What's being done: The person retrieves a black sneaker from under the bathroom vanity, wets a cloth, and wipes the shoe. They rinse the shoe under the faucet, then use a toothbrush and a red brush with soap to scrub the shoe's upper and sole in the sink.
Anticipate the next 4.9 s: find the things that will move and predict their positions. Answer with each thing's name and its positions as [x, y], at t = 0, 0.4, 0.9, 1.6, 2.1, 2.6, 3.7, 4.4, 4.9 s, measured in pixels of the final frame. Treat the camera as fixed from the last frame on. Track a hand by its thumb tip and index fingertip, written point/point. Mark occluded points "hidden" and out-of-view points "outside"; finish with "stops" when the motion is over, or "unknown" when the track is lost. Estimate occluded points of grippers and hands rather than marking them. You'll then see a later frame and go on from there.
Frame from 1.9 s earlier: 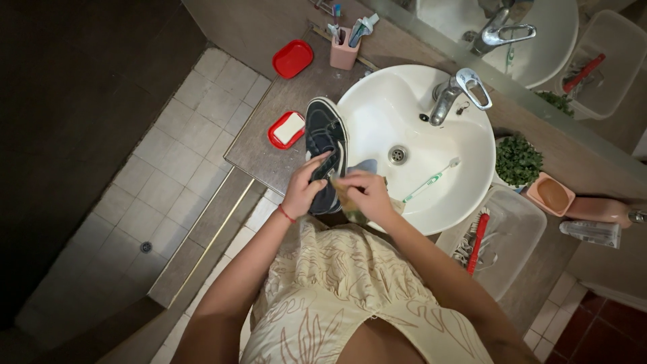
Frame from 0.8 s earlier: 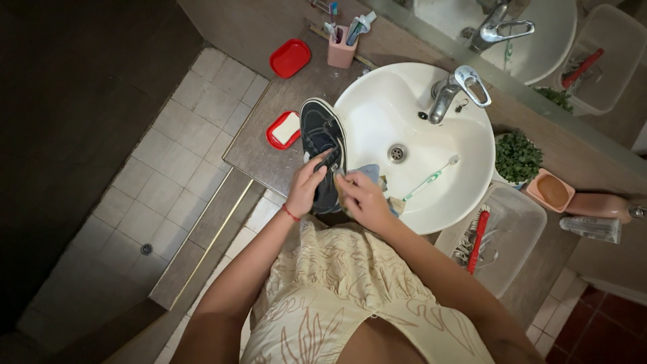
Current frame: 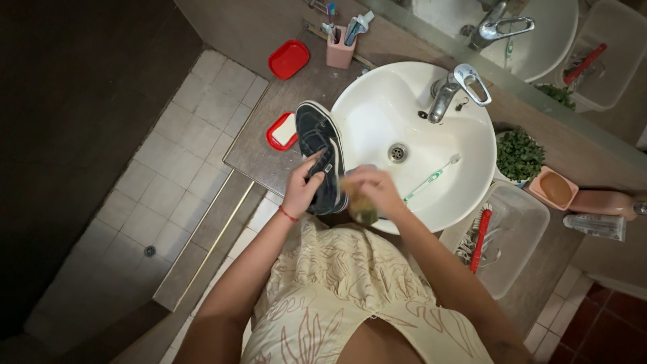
black high-top sneaker: [321, 156] [323, 156] [322, 154] [323, 155] [320, 155] [321, 156] [344, 164] [339, 158] [334, 156]
multicolored cloth: [362, 202] [359, 194] [359, 193] [358, 197] [363, 196] [359, 194] [484, 235] [424, 233] [420, 234]
left hand: [323, 171]/[327, 160] [314, 175]/[323, 163] [316, 175]/[325, 165] [314, 176]/[323, 169] [312, 175]/[322, 165] [312, 176]/[321, 164] [301, 166]/[321, 155] [302, 154]/[318, 139] [301, 141]/[318, 132]
right hand: [362, 186]/[346, 180] [353, 159]/[341, 139] [349, 152]/[337, 140] [354, 174]/[339, 158] [351, 177]/[339, 160] [360, 181]/[348, 165] [560, 237]/[561, 221] [459, 227]/[456, 215] [422, 248]/[421, 244]

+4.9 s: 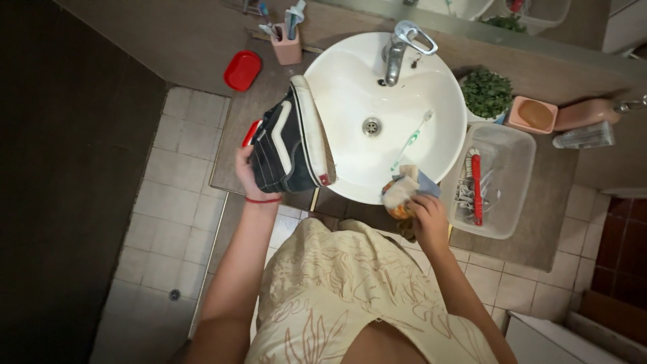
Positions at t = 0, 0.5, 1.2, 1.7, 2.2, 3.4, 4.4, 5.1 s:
black high-top sneaker: [290, 144] [305, 141] [347, 131] [361, 115] [361, 108] [381, 95] [360, 84] [344, 75]
multicolored cloth: [406, 196] [416, 211] [428, 203] stops
left hand: [252, 139]/[268, 126] [267, 137]/[282, 122] [319, 129]/[326, 122] [337, 115]/[345, 105] [339, 113]/[348, 104] [384, 102]/[377, 95] [373, 95]/[361, 90] [355, 94]/[347, 90]
right hand: [411, 209]/[408, 205] [415, 227]/[415, 208] [443, 38]/[436, 38] [445, 27]/[432, 23] [375, 88]/[366, 106] [384, 96]/[389, 72] [403, 70]/[398, 69] [403, 90]/[401, 91]

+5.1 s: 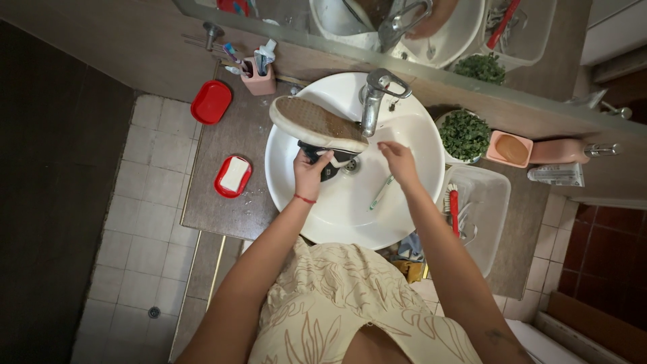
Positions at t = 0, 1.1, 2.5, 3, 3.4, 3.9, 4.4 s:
black high-top sneaker: [319, 131] [317, 135] [312, 148] [314, 146] [308, 149] [332, 156] [329, 182]
left hand: [332, 152]/[322, 146] [328, 156]/[320, 149] [316, 167]/[306, 160] [315, 171]/[306, 155] [310, 169]/[302, 158] [327, 190]/[317, 175] [331, 198]/[328, 200]
right hand: [382, 145]/[379, 143] [361, 133]/[357, 139] [377, 156]/[377, 150] [348, 161]/[342, 157] [358, 158]/[356, 155] [346, 132]/[362, 135] [366, 145]/[369, 139]

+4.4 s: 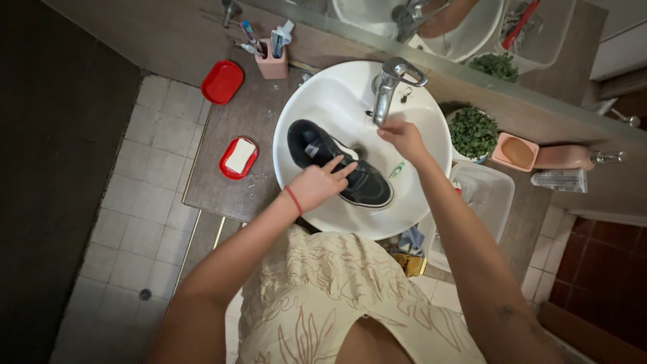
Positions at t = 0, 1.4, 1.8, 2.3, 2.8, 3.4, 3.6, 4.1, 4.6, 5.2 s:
green and white toothbrush: [397, 170] [369, 157] [366, 159] [372, 188] [386, 152] [358, 171] [352, 163] [322, 166] stops
left hand: [340, 180]/[337, 182] [314, 193]/[323, 186] [293, 203]/[303, 194] [282, 220]/[288, 210] [291, 216]/[298, 208] [361, 149]/[361, 148] [347, 139]/[349, 142] [323, 144]/[328, 143] stops
right hand: [378, 132]/[380, 127] [382, 166]/[388, 159] [380, 157]/[385, 151] [392, 179]/[394, 176] [403, 131]/[404, 127] [368, 162]/[366, 155] [377, 151]/[373, 144] [371, 130]/[360, 115] [362, 128]/[362, 118] [360, 124]/[370, 126]

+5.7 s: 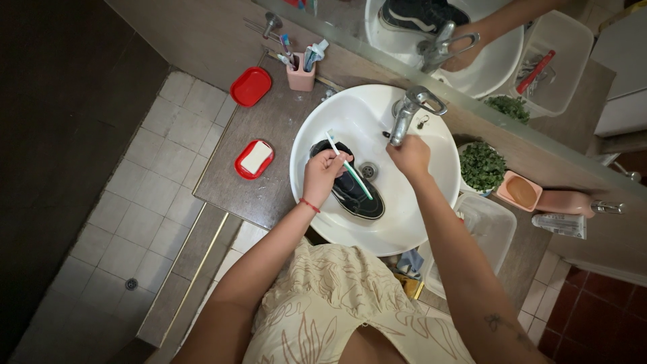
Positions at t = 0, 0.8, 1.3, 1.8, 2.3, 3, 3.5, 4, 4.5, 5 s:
green and white toothbrush: [348, 165] [345, 171] [345, 173] [352, 181] [362, 177] [366, 181] [378, 183] [426, 192] [476, 237] [472, 238]
left hand: [343, 155]/[348, 155] [344, 159]/[348, 161] [343, 160]/[347, 161] [348, 168]/[355, 167] [360, 175]/[362, 172] [254, 183]/[222, 150] [261, 176]/[234, 145] [271, 163]/[248, 137] [325, 168]/[316, 145] [351, 182]/[346, 162]
right hand: [386, 147]/[398, 153] [380, 179]/[368, 163] [409, 154]/[409, 144] [424, 138]/[434, 111] [365, 187]/[363, 178] [368, 187]/[366, 185] [382, 188]/[379, 188] [428, 199]/[427, 200] [472, 251]/[474, 249] [474, 254]/[477, 253]

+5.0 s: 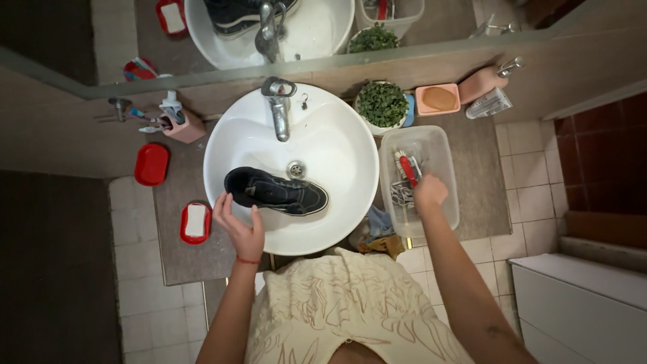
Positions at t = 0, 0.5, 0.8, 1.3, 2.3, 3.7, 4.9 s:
red scrub brush: [407, 170] [415, 169] [423, 185] [346, 168] [290, 133] [344, 169] [326, 163]
left hand: [252, 206]/[231, 194] [245, 209]/[222, 198] [241, 211]/[217, 201] [212, 232]/[189, 223] [188, 243]/[167, 236] [292, 133]/[270, 98] [153, 254]/[134, 247]
right hand: [425, 184]/[428, 180] [417, 178]/[421, 179] [425, 180]/[419, 181] [351, 174]/[347, 174] [292, 137]/[290, 136] [339, 173]/[338, 164] [330, 171]/[329, 164]

